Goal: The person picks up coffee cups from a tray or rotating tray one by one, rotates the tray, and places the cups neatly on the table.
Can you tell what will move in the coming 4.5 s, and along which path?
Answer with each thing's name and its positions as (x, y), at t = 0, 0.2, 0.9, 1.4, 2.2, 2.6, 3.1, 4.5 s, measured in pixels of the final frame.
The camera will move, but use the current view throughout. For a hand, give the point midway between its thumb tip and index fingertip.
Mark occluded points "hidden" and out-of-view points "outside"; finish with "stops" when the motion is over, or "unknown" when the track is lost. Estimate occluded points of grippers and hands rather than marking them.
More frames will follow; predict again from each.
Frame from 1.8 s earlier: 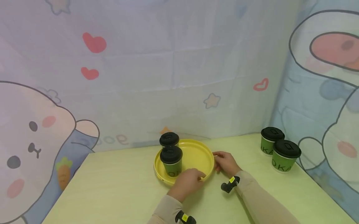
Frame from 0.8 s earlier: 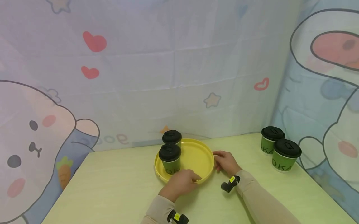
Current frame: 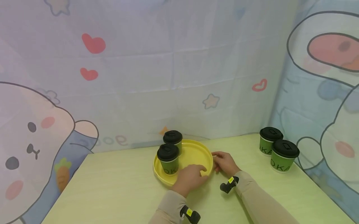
left hand: (204, 169) (205, 169) (203, 174) (201, 176) (196, 179) (196, 175) (205, 172) (195, 180)

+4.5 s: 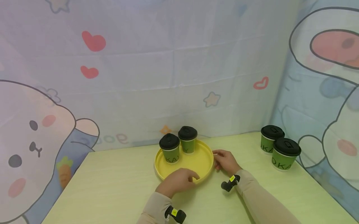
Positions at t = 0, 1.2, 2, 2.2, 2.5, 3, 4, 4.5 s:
green coffee cup with black lid: (188, 139) (188, 139) (188, 139) (188, 139) (188, 139) (188, 139) (192, 140) (202, 130)
left hand: (196, 179) (202, 173) (195, 178) (193, 176) (172, 151) (157, 156) stops
right hand: (209, 152) (209, 151) (209, 151) (208, 151) (209, 151) (208, 151) (189, 133) (197, 124)

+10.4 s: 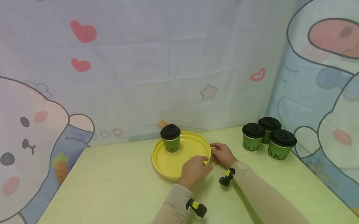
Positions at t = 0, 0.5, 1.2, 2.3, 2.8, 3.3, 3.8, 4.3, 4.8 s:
left hand: (206, 159) (203, 161) (199, 166) (196, 162) (203, 163) (197, 167) (190, 171) (185, 172) (179, 171)

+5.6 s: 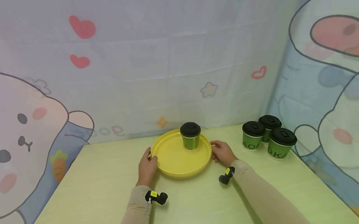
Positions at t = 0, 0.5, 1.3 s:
right hand: (206, 143) (205, 127) (183, 126)

